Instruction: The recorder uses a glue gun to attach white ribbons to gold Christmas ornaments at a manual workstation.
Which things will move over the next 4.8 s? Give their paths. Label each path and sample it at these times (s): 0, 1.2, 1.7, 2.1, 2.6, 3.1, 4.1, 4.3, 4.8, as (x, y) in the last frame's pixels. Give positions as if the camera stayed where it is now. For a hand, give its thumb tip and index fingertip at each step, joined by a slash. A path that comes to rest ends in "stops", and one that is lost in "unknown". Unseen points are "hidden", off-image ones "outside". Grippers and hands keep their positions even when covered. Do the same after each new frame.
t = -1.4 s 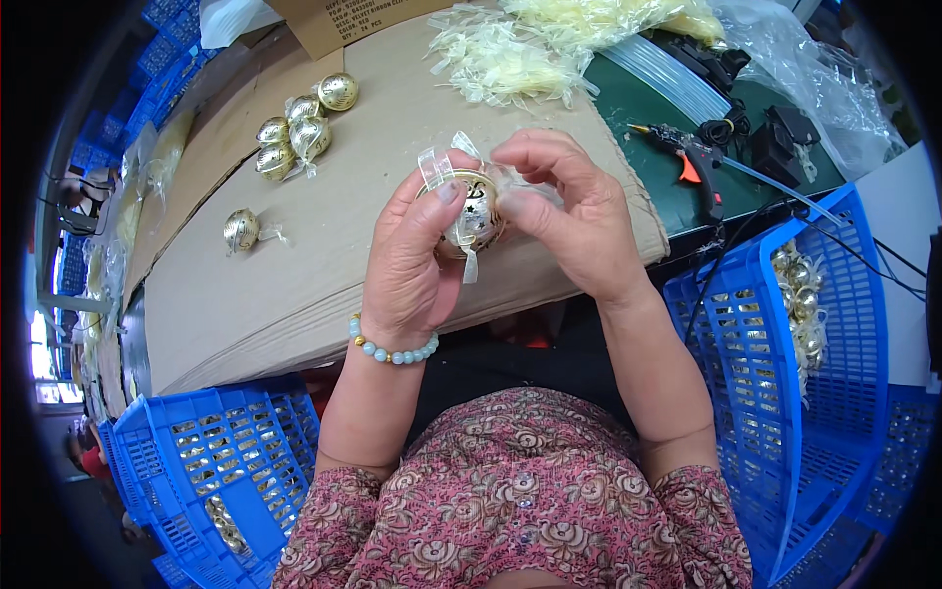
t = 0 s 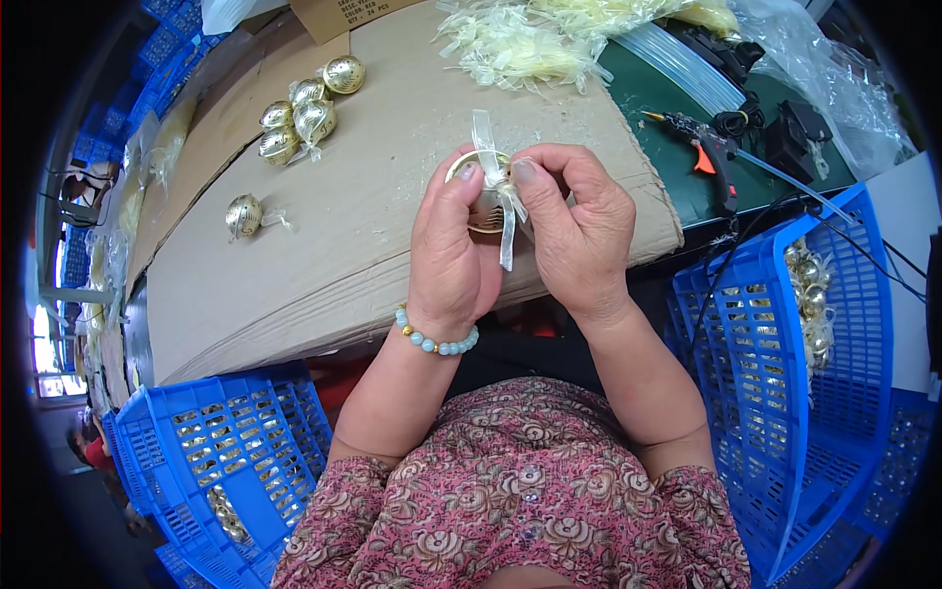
gold ball ornament: (484, 196) (834, 251) hidden hidden hidden hidden hidden hidden hidden
gold ball ornament: (278, 144) hidden (318, 136) (475, 159) (540, 173) (544, 191) (497, 168) stops
black glue gun with orange trigger: (706, 144) (706, 144) (706, 144) (706, 144) (706, 144) (706, 144) (704, 140) (712, 130) (656, 162)
sheer white ribbon bow: (502, 188) (844, 239) hidden hidden hidden hidden hidden hidden hidden
left hand: (466, 169)/(487, 143) (290, 99)/(297, 97) (289, 114)/(320, 109) (419, 126)/(465, 131) (469, 144)/(522, 134) (498, 157)/(537, 146) (485, 126)/(496, 131) (468, 118)/(475, 123) (464, 118)/(477, 125)
right hand: (522, 170)/(521, 162) (801, 246)/(844, 233) (701, 200)/(705, 175) (495, 212)/(480, 168) (555, 199)/(558, 166) (556, 183)/(555, 155) (706, 172)/(731, 169) (716, 181)/(726, 166) (645, 211)/(639, 163)

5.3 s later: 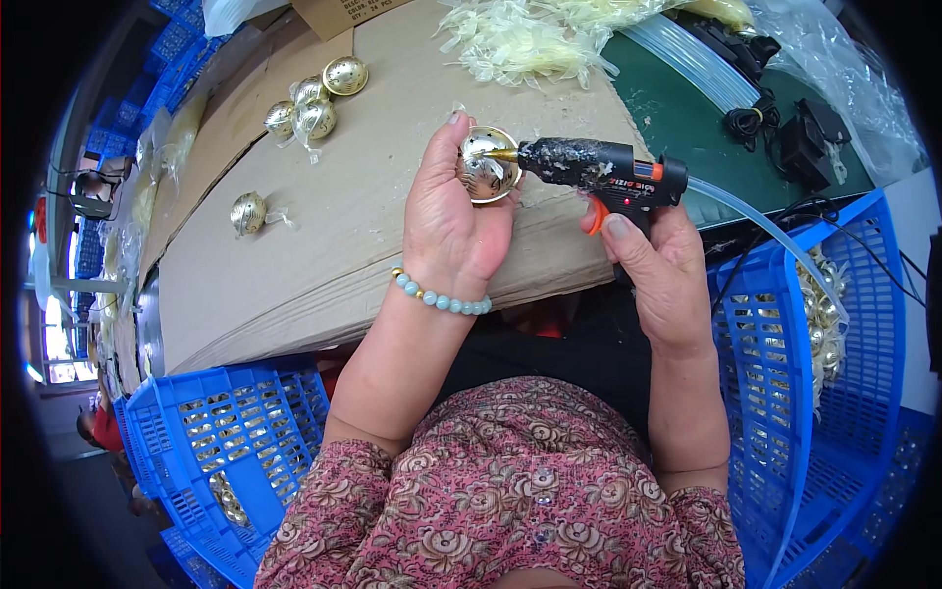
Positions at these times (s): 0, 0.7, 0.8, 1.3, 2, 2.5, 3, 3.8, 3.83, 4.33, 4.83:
gold ball ornament: (486, 163) (485, 168) (484, 168) (447, 176) (410, 201) (443, 218) (470, 219) (468, 210) (470, 208) (487, 222) (490, 223)
black glue gun with orange trigger: (614, 174) (614, 171) (610, 169) (691, 129) (692, 137) stops
sheer white ribbon bow: hidden hidden hidden hidden (512, 111) (543, 111) (520, 166) (476, 296) (476, 282) (498, 213) (501, 212)
left hand: (457, 114)/(462, 122) (454, 120)/(461, 127) (452, 121)/(459, 127) (409, 139)/(427, 140) (374, 167)/(400, 160) (410, 176)/(444, 165) (446, 179)/(479, 165) (423, 157)/(473, 168) (422, 154)/(477, 167) (457, 195)/(510, 173) (473, 191)/(493, 173)
right hand: (612, 216)/(608, 175) (610, 210)/(607, 177) (608, 209)/(605, 176) (704, 134)/(724, 132) (557, 116)/(557, 116) (598, 136)/(589, 129) (613, 177)/(608, 150) (510, 275)/(509, 269) (505, 272)/(504, 267) (517, 201)/(516, 200) (516, 207)/(519, 205)

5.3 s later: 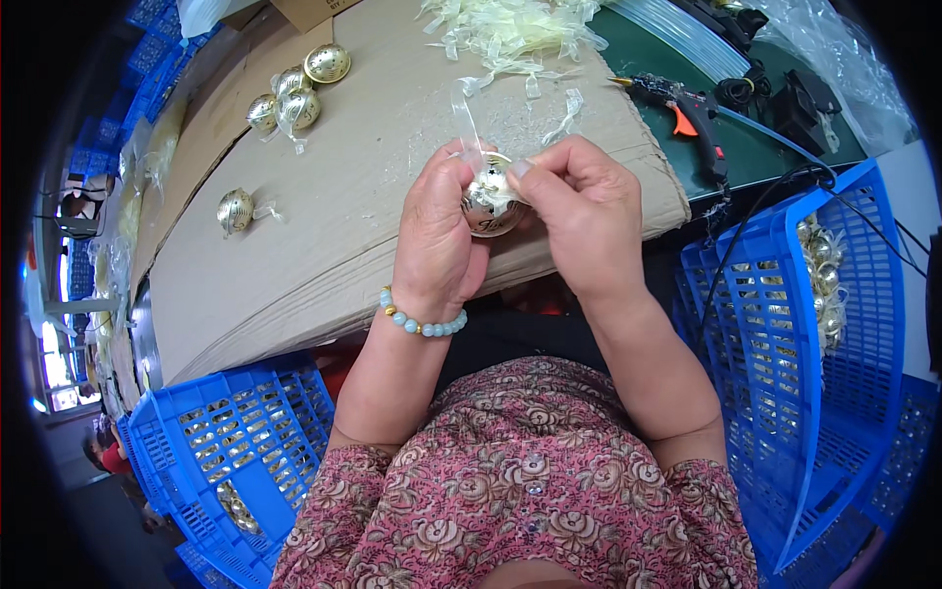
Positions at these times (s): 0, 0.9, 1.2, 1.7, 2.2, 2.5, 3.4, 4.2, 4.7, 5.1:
gold ball ornament: (492, 196) (492, 181) (520, 192) (884, 265) hidden hidden hidden hidden hidden hidden
gold ball ornament: (299, 109) (299, 109) (299, 109) (301, 102) (341, 133) (440, 91) (509, 131) (512, 147) (503, 154) (471, 123)
sheer white ribbon bow: (497, 186) (490, 178) (516, 187) (890, 251) hidden hidden hidden hidden hidden hidden
left hand: (459, 158)/(485, 144) (457, 151)/(487, 142) (472, 152)/(519, 145) (279, 85)/(290, 109) (355, 118)/(352, 107) (433, 54)/(448, 52) (491, 88)/(534, 82) (505, 101)/(532, 95) (515, 115)/(539, 115) (461, 74)/(479, 78)
right hand: (519, 169)/(523, 179) (508, 311)/(516, 296) (534, 244)/(583, 148) (871, 270)/(903, 278) (723, 207)/(720, 192) (536, 112)/(558, 42) (543, 86)/(547, 72) unknown

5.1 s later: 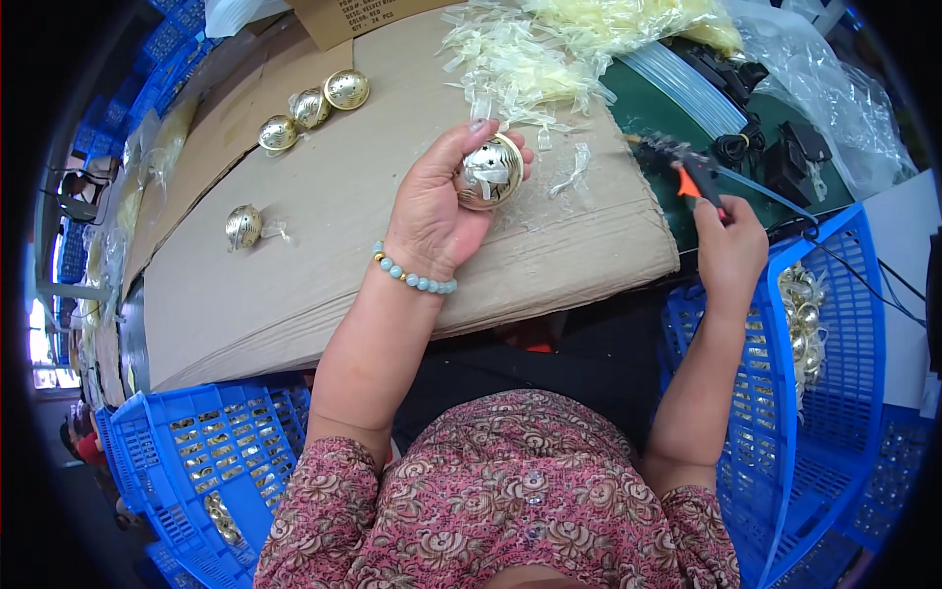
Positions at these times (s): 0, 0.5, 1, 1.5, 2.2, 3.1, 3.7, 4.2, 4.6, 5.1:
gold ball ornament: (487, 171) (490, 166) (482, 165) (485, 166) (529, 250) (548, 260) (530, 249) (537, 236) (536, 235) (559, 244)
black glue gun with orange trigger: (689, 165) (630, 179) (598, 184) (667, 170) (706, 178) stops
sheer white ribbon bow: (574, 172) (574, 172) (574, 172) (574, 172) (595, 175) (581, 222) (565, 314) (544, 219) (536, 219) (535, 208)
left hand: (483, 122)/(499, 127) (472, 123)/(487, 123) (470, 125)/(484, 121) (468, 122)/(477, 125) (505, 198)/(526, 190) (547, 232)/(555, 212) (495, 169)/(527, 190) (513, 203)/(523, 175) (513, 200)/(521, 175) (501, 186)/(529, 183)
right hand: (703, 207)/(714, 208) (638, 220)/(628, 190) (597, 229)/(595, 193) (659, 204)/(654, 184) (594, 198)/(597, 193) (796, 323)/(830, 207) (585, 297)/(586, 278) (569, 219)/(570, 207) (562, 211)/(561, 203) (559, 209)/(559, 212)

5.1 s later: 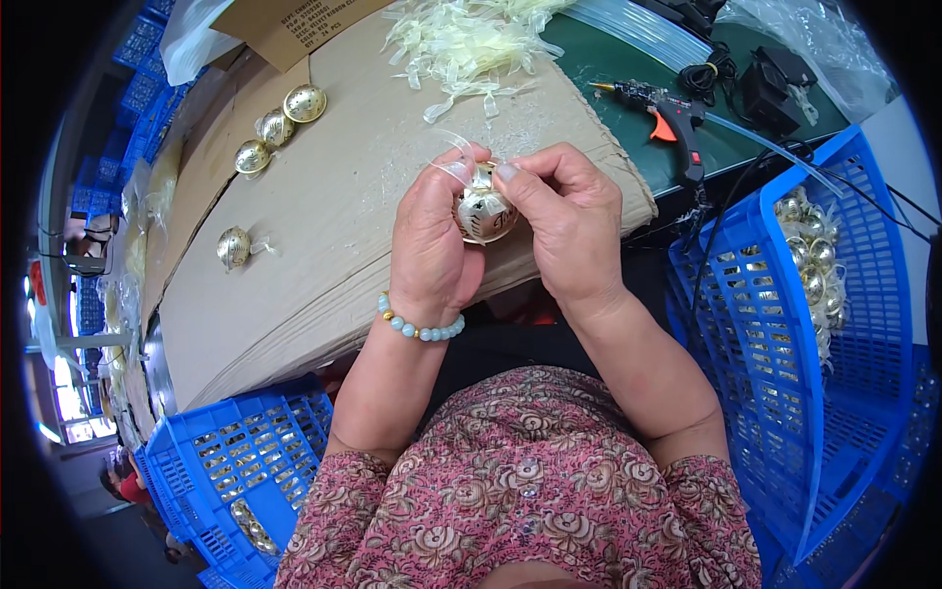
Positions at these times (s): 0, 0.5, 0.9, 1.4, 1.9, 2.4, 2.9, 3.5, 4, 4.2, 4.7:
gold ball ornament: (484, 203) (651, 164) hidden hidden hidden hidden hidden hidden hidden hidden hidden
gold ball ornament: (305, 103) (305, 103) (312, 99) (422, 114) (476, 148) (484, 165) (489, 186) (417, 144) (421, 148) stops
black glue gun with orange trigger: (668, 113) (668, 113) (668, 113) (668, 113) (668, 113) (668, 113) (668, 113) (666, 107) (604, 122) (550, 137) (519, 137)
sheer white ribbon bow: (484, 177) (680, 163) hidden hidden hidden hidden hidden hidden hidden hidden hidden
left hand: (446, 162)/(476, 154) (463, 138)/(482, 100) (308, 116)/(310, 84) (380, 86)/(428, 88) (430, 116)/(497, 105) (458, 131)/(500, 113) (475, 145)/(520, 147) (387, 113)/(412, 103) (390, 118)/(417, 108) stops
right hand: (504, 172)/(505, 176) (638, 203)/(719, 128) (848, 242)/(866, 237) (502, 129)/(492, 76) (527, 128)/(514, 110) (523, 115)/(533, 98) (507, 123)/(517, 104) (678, 133)/(709, 132) (619, 177)/(603, 138) (565, 182)/(549, 149) (528, 180)/(529, 145)

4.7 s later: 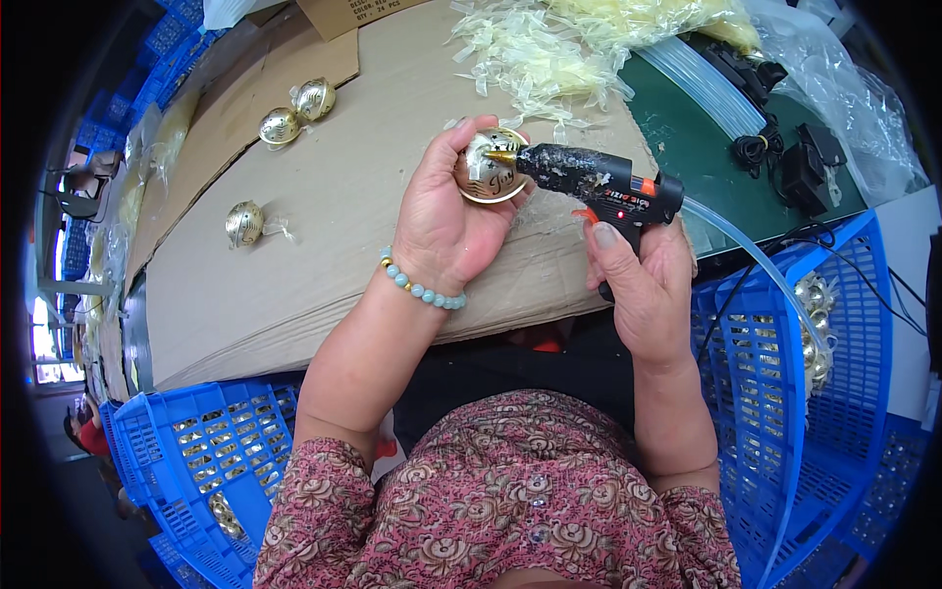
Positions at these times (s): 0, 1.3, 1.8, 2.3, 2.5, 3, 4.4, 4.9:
gold ball ornament: (492, 165) (510, 192) (518, 196) (510, 191) (515, 184) (506, 169) (505, 158) (502, 174)
black glue gun with orange trigger: (609, 186) (726, 179) stops
sheer white ribbon bow: hidden (574, 165) (584, 212) (566, 213) (589, 219) (436, 460) (526, 142) (512, 153)
left hand: (461, 123)/(487, 121) (496, 147)/(524, 144) (505, 153)/(539, 154) (494, 143)/(524, 142) (503, 141)/(528, 135) (456, 115)/(504, 124) (486, 135)/(510, 107) (487, 128)/(496, 114)
right hand: (602, 227)/(603, 188) (609, 183)/(601, 198) (635, 197)/(622, 203) (596, 217)/(590, 202) (583, 231)/(582, 217) (451, 473)/(438, 459) (553, 145)/(550, 130) (536, 157)/(539, 146)

